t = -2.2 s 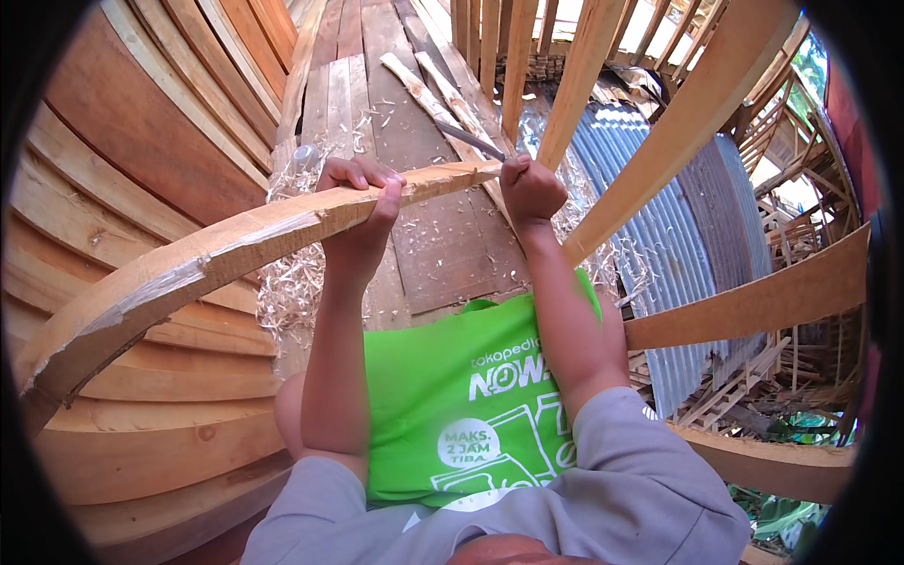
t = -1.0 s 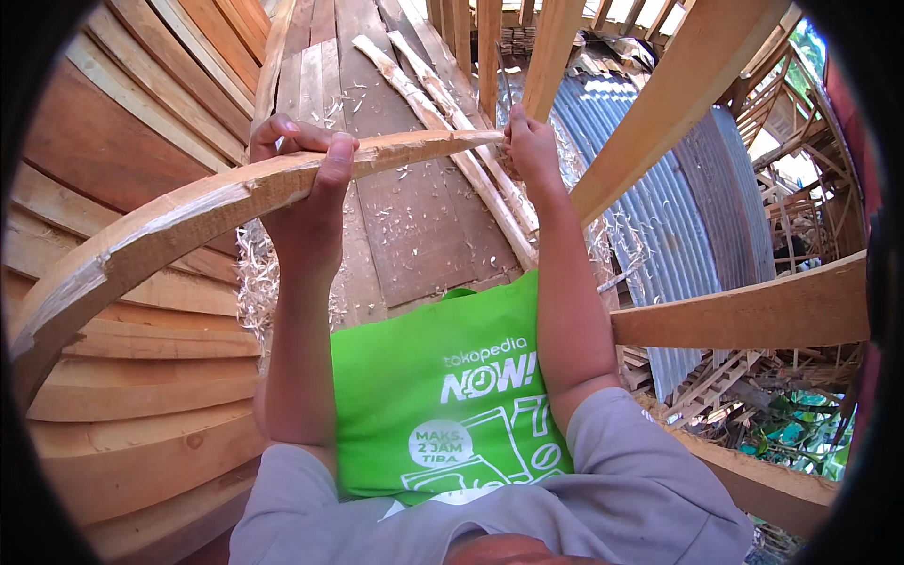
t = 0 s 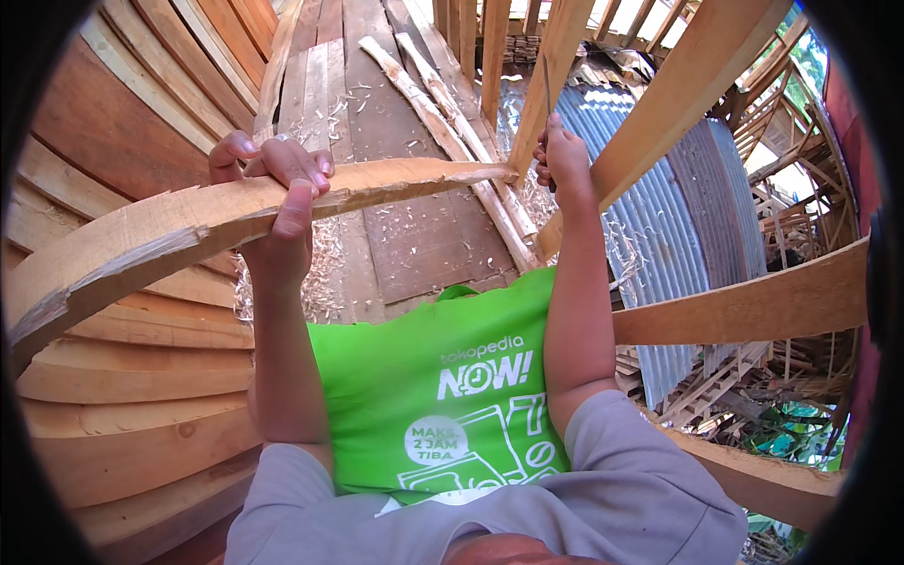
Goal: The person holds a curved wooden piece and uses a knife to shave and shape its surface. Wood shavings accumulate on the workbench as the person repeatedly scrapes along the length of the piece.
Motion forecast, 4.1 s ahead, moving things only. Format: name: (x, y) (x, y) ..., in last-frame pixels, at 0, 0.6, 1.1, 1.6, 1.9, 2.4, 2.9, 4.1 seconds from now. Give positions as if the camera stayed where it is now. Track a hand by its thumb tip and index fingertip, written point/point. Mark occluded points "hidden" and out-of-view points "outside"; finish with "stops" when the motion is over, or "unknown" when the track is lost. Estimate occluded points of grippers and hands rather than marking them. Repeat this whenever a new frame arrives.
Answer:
curved wooden piece: (247, 208) (236, 213) (231, 213) (230, 214) (231, 213) (237, 210) (248, 207) (241, 216)
knife with dark handle: (548, 106) (466, 129) (431, 150) (430, 168) (493, 150) (470, 159) (470, 170) (421, 164)
left hand: (310, 183)/(251, 140) (307, 191)/(260, 160) (298, 180)/(257, 165) (298, 178)/(257, 166) (299, 178)/(262, 164) (295, 176)/(259, 166) (296, 165)/(262, 165) (189, 198)/(189, 210)
right hand: (553, 114)/(543, 142) (491, 135)/(484, 164) (450, 161)/(455, 197) (443, 165)/(466, 204) (503, 134)/(498, 176) (469, 173)/(465, 193) (465, 156)/(461, 179) (409, 167)/(408, 194)

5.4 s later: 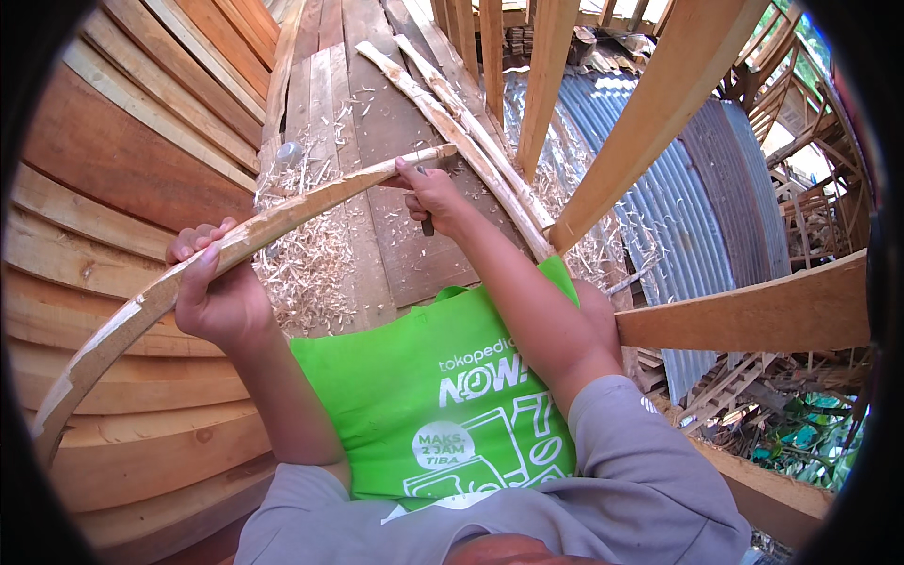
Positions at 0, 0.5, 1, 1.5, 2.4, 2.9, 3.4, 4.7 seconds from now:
curved wooden piece: (240, 242) (240, 243) (237, 253) (234, 256) (228, 258) (219, 266) (221, 271) (195, 261)
knife with dark handle: (420, 178) (424, 182) (457, 145) (534, 154) (505, 153) (488, 153) (434, 159) (370, 159)
left hand: (206, 256)/(186, 255) (207, 259)/(189, 257) (216, 248)/(204, 258) (219, 246)/(204, 255) (223, 244)/(206, 251) (241, 256)/(215, 253) (241, 263)/(215, 261) (217, 270)/(182, 207)
right hand: (399, 161)/(394, 182) (399, 167)/(395, 179) (449, 163)/(456, 167) (537, 171)/(542, 172) (517, 194)/(521, 191) (497, 175)/(504, 174) (421, 160)/(410, 178) (386, 188)/(386, 189)

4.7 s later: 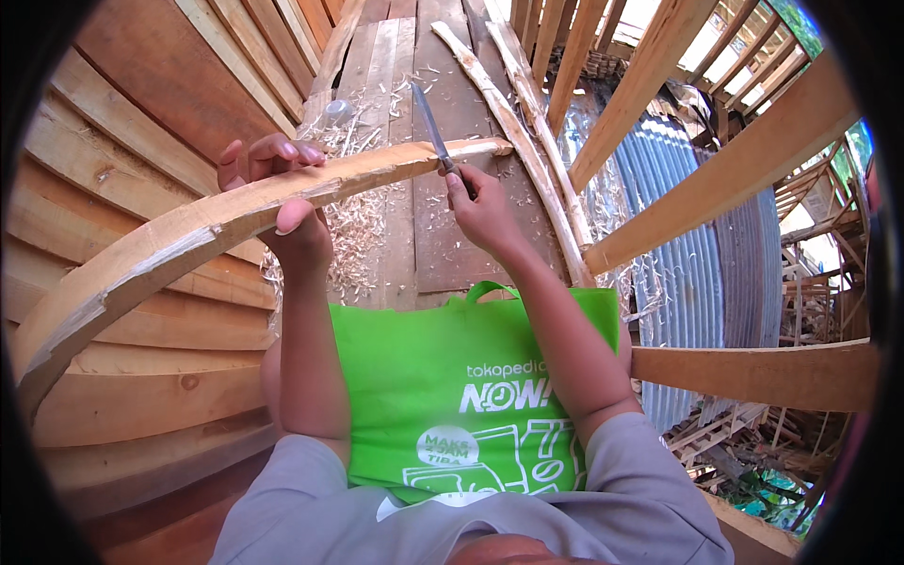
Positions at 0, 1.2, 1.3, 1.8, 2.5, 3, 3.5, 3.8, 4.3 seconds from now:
curved wooden piece: (254, 206) (250, 238) (251, 238) (259, 233) (260, 225) (257, 227) (257, 230) (251, 230) (257, 221)
knife with dark handle: (439, 145) (422, 159) (410, 160) (417, 155) (386, 170) (407, 153) (376, 165) (383, 166) (394, 155)
left hand: (289, 226)/(246, 141) (316, 192)/(294, 198) (313, 196)/(292, 202) (309, 207)/(286, 207) (297, 205)/(277, 202) (298, 208)/(278, 204) (298, 214)/(277, 208) (300, 209)/(278, 203) (302, 207)/(279, 200)
right hand: (449, 179)/(446, 179) (459, 170)/(459, 213) (453, 170)/(454, 212) (451, 165)/(455, 203) (427, 173)/(430, 210) (440, 163)/(442, 202) (439, 164)/(442, 196) (433, 169)/(436, 206) (433, 157)/(433, 194)

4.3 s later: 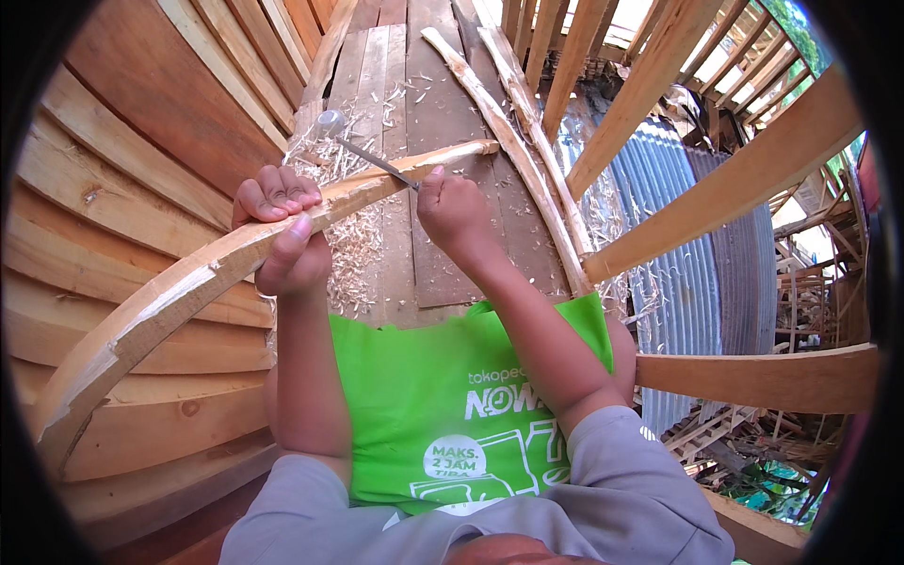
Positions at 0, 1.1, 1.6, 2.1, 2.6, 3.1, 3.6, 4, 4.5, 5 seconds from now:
curved wooden piece: (251, 246) (243, 251) (244, 250) (244, 254) (237, 259) (238, 257) (241, 256) (234, 255) stops
knife with dark handle: (388, 168) (463, 143) (386, 161) (405, 161) (409, 160) (411, 163) (420, 162) (405, 159) (413, 171) (471, 136)
left hand: (298, 228)/(273, 222) (301, 227)/(275, 221) (301, 224)/(277, 219) (268, 276)/(241, 235) (223, 253)/(220, 255) (226, 256)/(223, 257) (230, 251)/(227, 248) (219, 253)/(212, 251) stops
right hand: (430, 170)/(429, 207) (477, 153)/(483, 180) (404, 190)/(415, 194) (416, 190)/(423, 211) (437, 168)/(436, 205) (442, 168)/(439, 208) (475, 166)/(469, 203) (440, 169)/(438, 209) (449, 175)/(450, 206) (478, 148)/(481, 179)

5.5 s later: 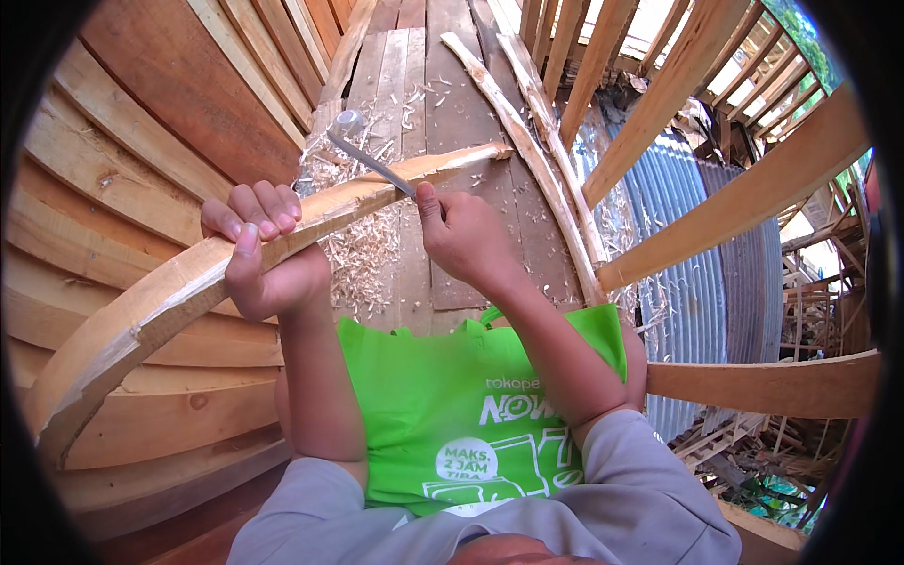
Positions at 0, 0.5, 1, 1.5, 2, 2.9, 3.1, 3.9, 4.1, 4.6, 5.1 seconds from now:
curved wooden piece: (261, 244) (265, 238) (265, 240) (263, 241) (271, 239) (263, 237) (261, 240) (240, 272) (233, 270) (236, 230) (211, 222)
knife with dark handle: (387, 174) (406, 176) (432, 161) (433, 163) (467, 158) (499, 147) (474, 152) (486, 146) (480, 148) (466, 154) (420, 182)
left hand: (248, 238)/(243, 238) (249, 234)/(245, 236) (251, 230)/(240, 228) (252, 234)/(245, 235) (262, 241)/(245, 235) (249, 218)/(240, 228) (253, 223)/(243, 230) (281, 211)/(276, 216) (299, 205)/(284, 208) (308, 394)/(170, 169) (219, 217)/(213, 177)
right hand: (420, 196)/(432, 226) (446, 179)/(443, 225) (463, 170)/(456, 210) (466, 168)/(464, 209) (497, 173)/(494, 199) (487, 168)/(507, 157) (465, 193)/(484, 153) (478, 177)/(494, 154) (478, 177)/(492, 156) (466, 191)/(471, 180) (437, 221)/(452, 212)

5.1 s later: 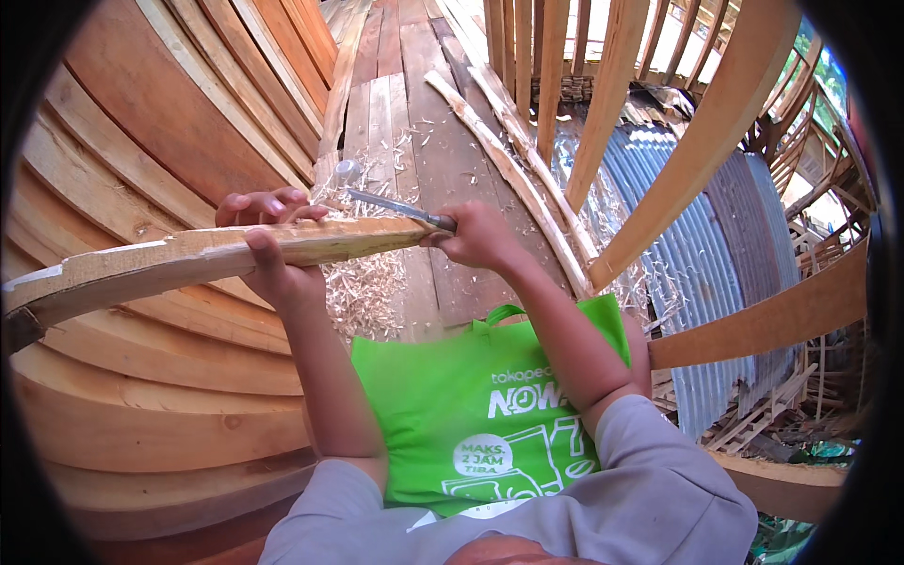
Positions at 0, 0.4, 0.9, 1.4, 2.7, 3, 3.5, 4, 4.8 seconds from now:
curved wooden piece: (240, 250) (245, 243) (264, 241) (300, 239) (292, 238) (290, 240) (284, 243) (284, 239) (293, 241)
knife with dark handle: (410, 210) (451, 200) (451, 220) (418, 224) (457, 220) (419, 224) (411, 221) (441, 224) (425, 228)
left hand: (253, 227)/(244, 206) (280, 220)/(288, 213) (297, 217)/(285, 209) (297, 250)/(272, 236) (308, 240)/(280, 222) (307, 244)/(277, 224) (307, 245)/(279, 227) (285, 249)/(290, 223) (287, 235)/(288, 235)
right hand: (429, 241)/(442, 232) (467, 217)/(469, 232) (467, 222)/(469, 259) (451, 223)/(457, 249) (475, 215)/(474, 241) (447, 218)/(450, 245) (454, 222)/(459, 246) (467, 218)/(474, 244) (463, 221)/(469, 247)

